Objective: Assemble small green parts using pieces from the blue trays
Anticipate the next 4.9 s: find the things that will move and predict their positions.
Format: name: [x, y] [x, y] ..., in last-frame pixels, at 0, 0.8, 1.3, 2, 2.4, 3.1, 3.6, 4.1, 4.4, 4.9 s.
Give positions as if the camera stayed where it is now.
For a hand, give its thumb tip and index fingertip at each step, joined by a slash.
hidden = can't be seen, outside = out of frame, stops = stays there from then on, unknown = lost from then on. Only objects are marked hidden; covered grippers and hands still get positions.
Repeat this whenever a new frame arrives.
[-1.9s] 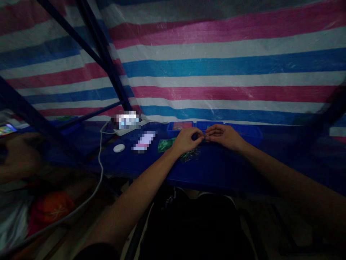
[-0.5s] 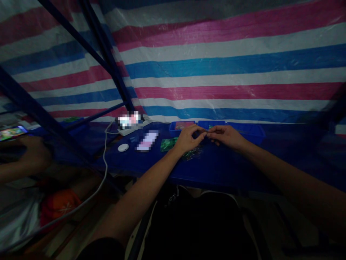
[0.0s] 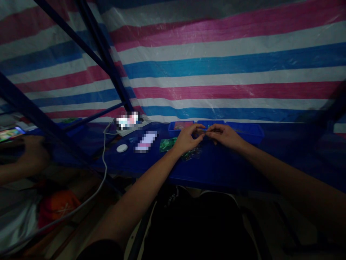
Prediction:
small clear plastic bag: [205, 133] [225, 126] hidden hidden hidden hidden hidden hidden hidden hidden
small clear plastic bag: hidden hidden hidden [203, 132] [204, 131] [204, 133] [204, 131] [220, 121] [230, 124] hidden
left hand: [204, 136]/[206, 128] [206, 152]/[206, 146] [201, 143]/[207, 141] [203, 133]/[204, 128] [203, 132]/[204, 127] [203, 133]/[204, 130] [201, 132]/[203, 129] [206, 138]/[206, 135] [206, 149]/[206, 144] [200, 134]/[203, 129]
right hand: [207, 134]/[207, 133] [224, 126]/[227, 127] [213, 131]/[213, 133] [202, 136]/[202, 130] [206, 130]/[205, 130] [205, 132]/[208, 126] [208, 126]/[208, 125] [218, 122]/[214, 119] [228, 124]/[230, 126] [209, 133]/[208, 132]

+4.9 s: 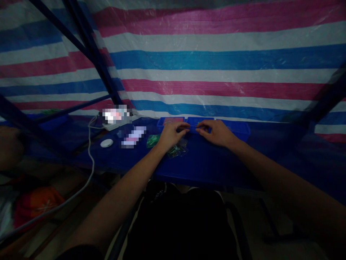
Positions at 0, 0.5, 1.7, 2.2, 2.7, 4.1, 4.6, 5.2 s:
small clear plastic bag: [189, 130] [189, 132] [194, 129] [192, 128] [194, 128] [218, 121] hidden hidden
left hand: [188, 131]/[192, 127] [192, 129]/[192, 123] [191, 131]/[192, 126] [191, 131]/[193, 130] [191, 129]/[191, 123] [191, 142]/[191, 138] [187, 132]/[190, 130] [193, 130]/[192, 123]
right hand: [197, 131]/[196, 130] [191, 135]/[191, 127] [195, 129]/[198, 126] [195, 127]/[196, 124] [197, 126]/[197, 125] [212, 120]/[213, 122] [197, 132]/[196, 129] [192, 136]/[192, 134]

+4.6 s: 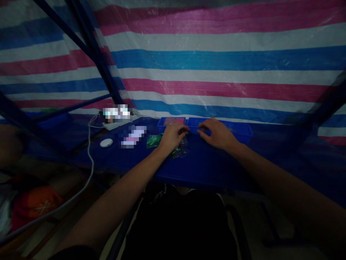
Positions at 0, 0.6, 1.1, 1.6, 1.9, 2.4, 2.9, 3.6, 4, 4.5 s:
small clear plastic bag: [187, 132] [192, 130] [191, 129] [194, 132] [191, 130] [190, 130] [195, 129] [213, 128] [223, 126] [223, 126]
bunch of green part packets: [154, 141] [154, 141] [154, 141] [154, 141] [154, 141] [154, 141] [154, 141] [154, 141] [154, 141] [172, 142]
left hand: [188, 133]/[191, 131] [194, 131]/[194, 123] [190, 132]/[192, 124] [193, 134]/[195, 125] [191, 131]/[191, 130] [191, 135]/[191, 123] [189, 130]/[190, 121] [180, 133]/[188, 130] [179, 131]/[182, 130] [171, 142]/[173, 136]
right hand: [199, 133]/[197, 130] [193, 137]/[193, 134] [195, 132]/[195, 129] [195, 130]/[198, 129] [195, 130]/[195, 129] [193, 133]/[193, 126] [198, 129]/[197, 125] [202, 131]/[201, 129] [186, 152]/[179, 143] [187, 146]/[183, 143]

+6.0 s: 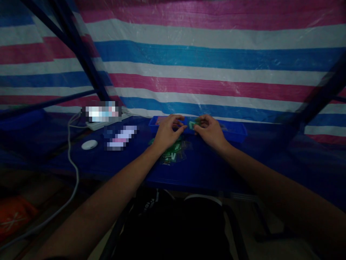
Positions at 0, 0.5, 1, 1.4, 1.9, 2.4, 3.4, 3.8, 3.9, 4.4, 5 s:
clear packet of green parts: [192, 126] [187, 125] [191, 124] [187, 123] [186, 122] [188, 122] [197, 114] hidden hidden hidden hidden
clear packet of green parts: hidden hidden hidden hidden hidden hidden hidden [180, 137] [180, 135] [186, 131] [192, 124]
left hand: [187, 128]/[187, 120] [186, 128]/[186, 124] [189, 129]/[190, 123] [186, 127]/[186, 120] [183, 125]/[184, 123] [187, 126]/[186, 127] [184, 128]/[184, 128] [187, 140]/[187, 135] [185, 137]/[187, 133] [187, 131]/[189, 127] [188, 130]/[189, 123]
right hand: [192, 126]/[196, 122] [190, 125]/[192, 120] [191, 129]/[191, 125] [189, 128]/[192, 119] [194, 126]/[191, 123] [194, 126]/[190, 126] [199, 119]/[195, 114] [194, 129]/[192, 126] [194, 129]/[192, 128] [187, 134]/[186, 127] [192, 126]/[196, 122]

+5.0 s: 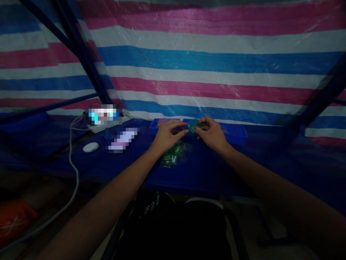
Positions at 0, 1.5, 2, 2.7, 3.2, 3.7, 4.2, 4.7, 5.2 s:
clear packet of green parts: hidden hidden hidden hidden hidden [182, 142] [179, 138] [188, 129] [187, 130]
left hand: [189, 133]/[190, 125] [188, 132]/[188, 129] [184, 130]/[187, 128] [188, 134]/[190, 129] [188, 134]/[184, 127] [189, 148]/[191, 143] [186, 131]/[190, 129] [187, 129]/[186, 120] [187, 129]/[187, 123]
right hand: [193, 128]/[197, 125] [190, 131]/[193, 125] [198, 128]/[193, 128] [194, 129]/[189, 128] [201, 126]/[192, 124] [201, 131]/[190, 128] [189, 136]/[187, 128] [189, 131]/[193, 128] [187, 135]/[188, 131]

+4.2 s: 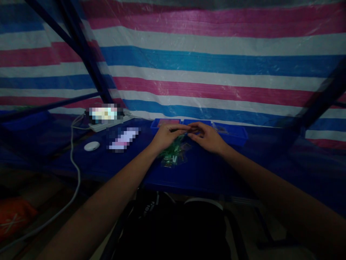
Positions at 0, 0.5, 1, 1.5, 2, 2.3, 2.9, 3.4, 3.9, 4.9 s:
clear packet of green parts: [180, 138] [189, 129] [188, 131] [191, 130] [192, 130] [187, 129] [196, 122] [193, 133] [194, 129] [191, 126]
left hand: [187, 131]/[191, 129] [188, 130]/[187, 120] [188, 129]/[188, 123] [189, 131]/[188, 124] [193, 137]/[195, 130] [188, 133]/[188, 132] [190, 133]/[189, 124] [190, 133]/[191, 129] [189, 131]/[189, 125] [191, 134]/[189, 128]
right hand: [190, 136]/[188, 128] [190, 131]/[194, 129] [188, 135]/[189, 131] [190, 131]/[193, 124] [193, 128]/[195, 127] [195, 124]/[195, 126] [196, 126]/[201, 122] [194, 126]/[195, 125] [196, 128]/[199, 125] [196, 127]/[198, 122]

